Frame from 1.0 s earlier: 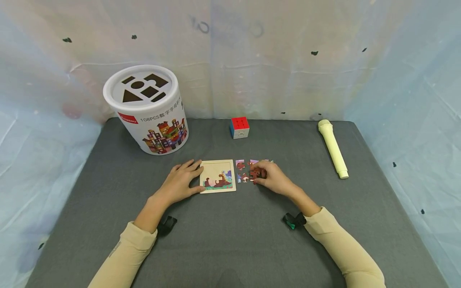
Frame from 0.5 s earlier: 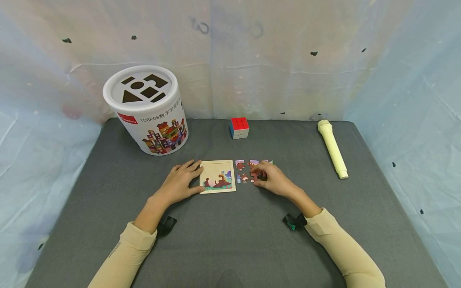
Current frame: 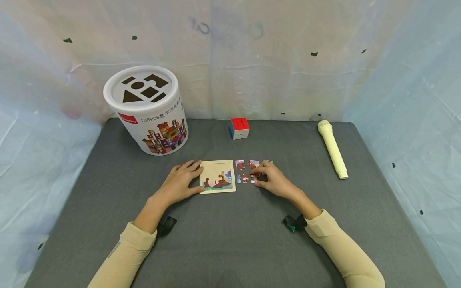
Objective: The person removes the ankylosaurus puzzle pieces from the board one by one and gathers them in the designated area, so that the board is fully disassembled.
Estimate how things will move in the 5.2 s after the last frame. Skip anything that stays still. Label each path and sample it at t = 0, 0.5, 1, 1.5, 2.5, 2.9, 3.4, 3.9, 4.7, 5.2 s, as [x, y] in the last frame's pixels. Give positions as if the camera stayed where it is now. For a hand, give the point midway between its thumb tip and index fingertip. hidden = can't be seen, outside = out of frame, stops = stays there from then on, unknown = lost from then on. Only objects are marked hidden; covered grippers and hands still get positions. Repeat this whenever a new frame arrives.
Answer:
right hand: [249, 180] [249, 180] [228, 175] [222, 177] [221, 177] [220, 176] [220, 178] stops

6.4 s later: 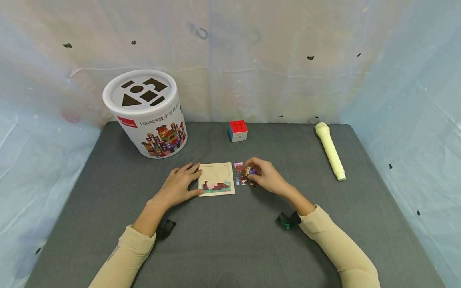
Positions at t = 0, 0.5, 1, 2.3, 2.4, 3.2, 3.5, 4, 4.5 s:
purple, blue and yellow puzzle piece: [251, 172] [269, 174] [268, 178] hidden hidden [268, 180] stops
right hand: [243, 172] [263, 175] [263, 179] [250, 176] [243, 176] [203, 187] stops

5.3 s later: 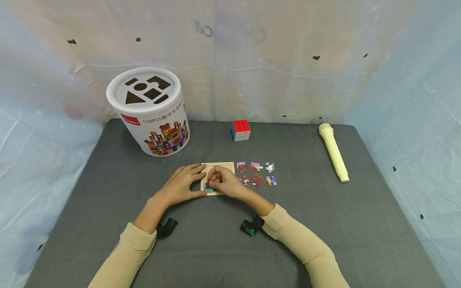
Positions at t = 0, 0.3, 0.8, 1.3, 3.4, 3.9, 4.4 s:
pink and teal corner puzzle piece: [209, 187] [208, 187] [209, 187] [220, 187] [245, 198] stops
right hand: [205, 182] [205, 182] [206, 182] [217, 184] [239, 199] [226, 188] [214, 187]

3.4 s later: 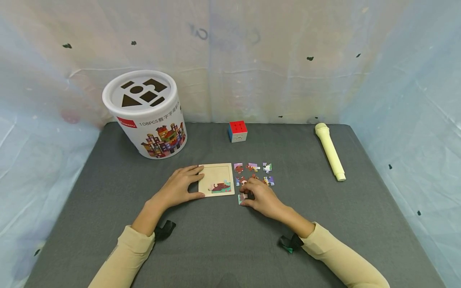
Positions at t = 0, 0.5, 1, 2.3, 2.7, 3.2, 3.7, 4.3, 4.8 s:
maroon, pink and green edge puzzle piece: [215, 188] [215, 188] [215, 188] [215, 187] [216, 187] [228, 185] [257, 195] stops
right hand: [237, 199] [223, 189] [212, 188] [211, 186] [213, 185] [226, 181] [254, 193] [253, 198] [252, 201]

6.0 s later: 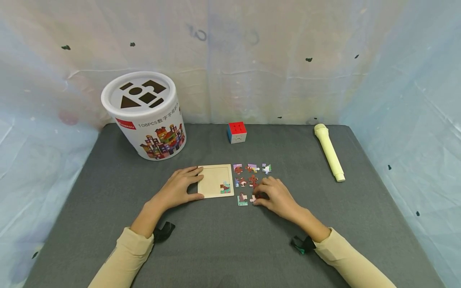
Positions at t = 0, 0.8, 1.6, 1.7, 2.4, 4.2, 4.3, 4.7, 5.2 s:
teal and red corner puzzle piece: [225, 188] [225, 188] [225, 187] [225, 187] [225, 188] [274, 196] stops
right hand: [250, 200] [221, 187] [220, 186] [220, 186] [221, 187] [266, 199] stops

